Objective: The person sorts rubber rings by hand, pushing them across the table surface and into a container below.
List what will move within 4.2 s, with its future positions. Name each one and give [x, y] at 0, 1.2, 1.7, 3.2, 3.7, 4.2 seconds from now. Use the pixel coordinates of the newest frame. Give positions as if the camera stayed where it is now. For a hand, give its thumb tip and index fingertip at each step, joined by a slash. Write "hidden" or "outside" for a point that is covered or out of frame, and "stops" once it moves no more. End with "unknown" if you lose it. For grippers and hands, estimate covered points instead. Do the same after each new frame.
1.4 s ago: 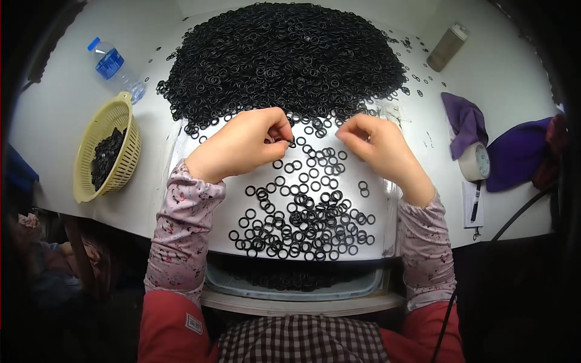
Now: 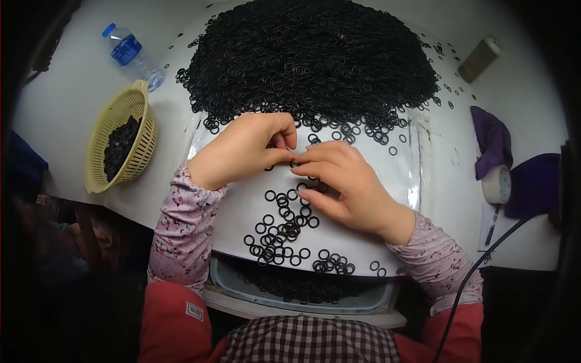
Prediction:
bunch of black rubber rings: [289, 222] [292, 227] [295, 223] [298, 227] [301, 228] [307, 229]
left hand: [287, 157]/[284, 148] [313, 154]/[322, 136] [313, 154]/[316, 139] [310, 166]/[309, 151] [319, 156]/[305, 151] [329, 211]/[327, 198]
right hand: [304, 191]/[302, 173] [344, 152]/[341, 149] [337, 221]/[341, 212] [339, 233]/[335, 221] [360, 151]/[358, 139] [344, 194]/[338, 184]

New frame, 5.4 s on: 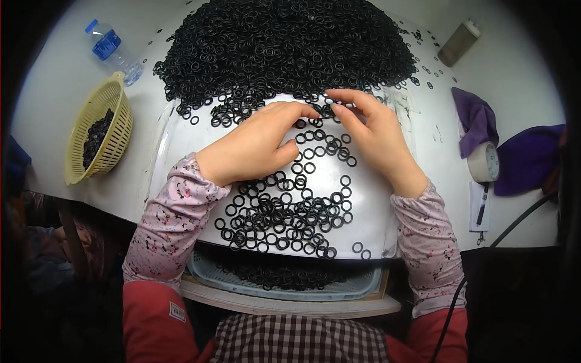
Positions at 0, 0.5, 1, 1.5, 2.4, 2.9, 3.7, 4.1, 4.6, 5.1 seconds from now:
bunch of black rubber rings: [283, 214] [283, 214] [290, 210] [293, 211] [293, 211] [293, 211] [293, 211] [293, 211] [271, 221] [264, 205]
left hand: [287, 140]/[311, 112] [297, 153]/[310, 137] [299, 136]/[309, 116] [328, 149]/[326, 138] [333, 157]/[340, 136] [301, 121]/[314, 95] [294, 117]/[312, 107] [306, 131]/[304, 115] [295, 129]/[300, 115] [300, 158]/[303, 159]
right hand: [337, 108]/[330, 97] [341, 165]/[342, 154] [337, 163]/[341, 156] [360, 104]/[352, 94] [354, 108]/[352, 97] [341, 100]/[337, 94] [339, 105]/[335, 100] [330, 149]/[333, 139] [288, 278]/[287, 269] [318, 127]/[321, 113]

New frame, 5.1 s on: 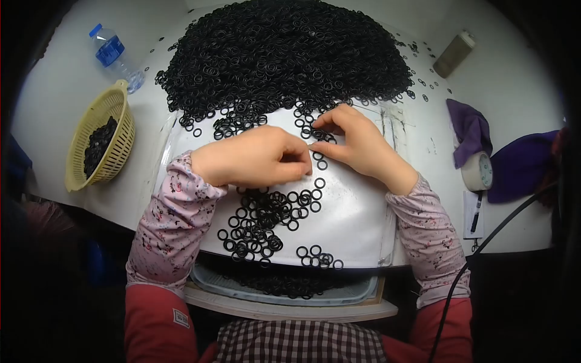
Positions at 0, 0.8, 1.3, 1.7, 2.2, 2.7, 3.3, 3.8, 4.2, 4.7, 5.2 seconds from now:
bunch of black rubber rings: [263, 222] [263, 222] [263, 222] [263, 222] [263, 222] [275, 219] [275, 217] [275, 217] [277, 215] [281, 217] [281, 217]
left hand: [299, 172]/[302, 173] [284, 154]/[289, 147] [297, 173]/[300, 162] [286, 127]/[296, 105] [286, 130]/[290, 122] [292, 137]/[293, 128] [308, 133]/[306, 123] [298, 119]/[293, 114] [296, 119]/[288, 112] [294, 127]/[288, 126] [310, 163]/[305, 157]
right hand: [317, 141]/[319, 128] [322, 119]/[321, 114] [328, 107]/[325, 102] [324, 118]/[320, 114] [324, 154]/[327, 142] [297, 236]/[303, 228] [328, 108]/[333, 100] [327, 133]/[328, 128] [306, 195]/[310, 185] [321, 161]/[333, 160] [330, 131]/[332, 133]

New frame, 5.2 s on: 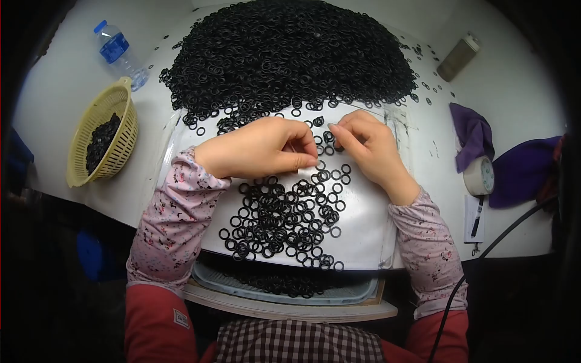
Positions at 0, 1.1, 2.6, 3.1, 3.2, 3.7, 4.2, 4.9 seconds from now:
bunch of black rubber rings: [284, 218] [259, 236] [251, 227] stops
left hand: [313, 165]/[308, 159] [292, 150]/[304, 122] [273, 114]/[272, 98] [283, 170]/[285, 151] [289, 180]/[287, 163] [310, 165]/[308, 144] [314, 166]/[311, 149] [91, 99]/[89, 95]
right hand: [334, 133]/[336, 135] [280, 283]/[282, 273] [334, 113]/[337, 93] [342, 109]/[342, 89] [346, 124]/[348, 112] [337, 159]/[341, 151] [330, 151]/[335, 147] [309, 178]/[301, 166]

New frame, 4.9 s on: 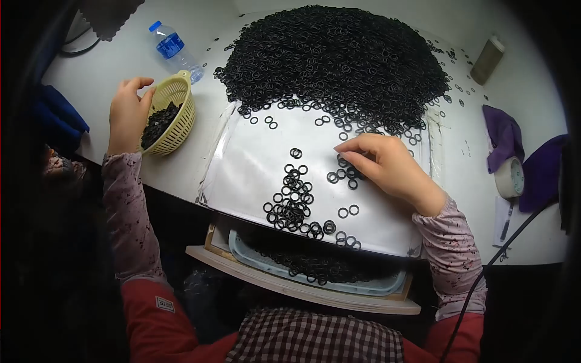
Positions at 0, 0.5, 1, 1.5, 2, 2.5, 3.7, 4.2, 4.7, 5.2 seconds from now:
left hand: [154, 85]/[151, 82] [309, 107]/[301, 94] [304, 111]/[303, 110] [317, 159]/[316, 142] [329, 126]/[332, 111] [316, 121]/[317, 119] [320, 120]/[328, 109] [319, 111]/[328, 107] [342, 157]/[351, 153] [333, 128]/[346, 114]
right hand: [348, 161]/[341, 152] [352, 131]/[347, 123] [350, 175]/[345, 163] [345, 158]/[345, 147] [367, 125]/[363, 118] [347, 186]/[344, 173] [367, 133]/[361, 122] [363, 154]/[355, 148] [369, 136]/[365, 119] [366, 129]/[359, 117]

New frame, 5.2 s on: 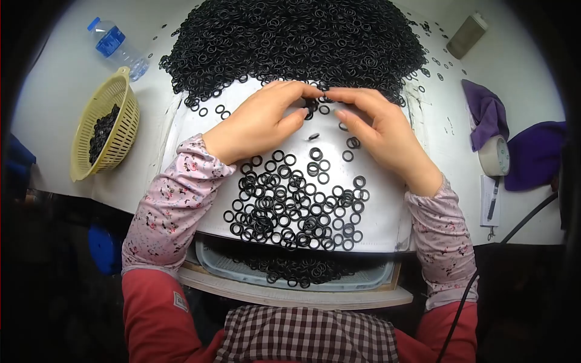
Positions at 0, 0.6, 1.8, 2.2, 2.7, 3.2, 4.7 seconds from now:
left hand: [299, 112]/[313, 93] [304, 137]/[301, 114] [294, 108]/[319, 93] [300, 104]/[311, 96] [292, 96]/[296, 92] [320, 133]/[331, 130] [297, 95]/[289, 99]
right hand: [340, 112]/[330, 97] [330, 167]/[326, 161] [348, 107]/[338, 94] [355, 122]/[348, 111] [335, 152]/[334, 141] [350, 110]/[346, 96] [350, 148]/[353, 132]

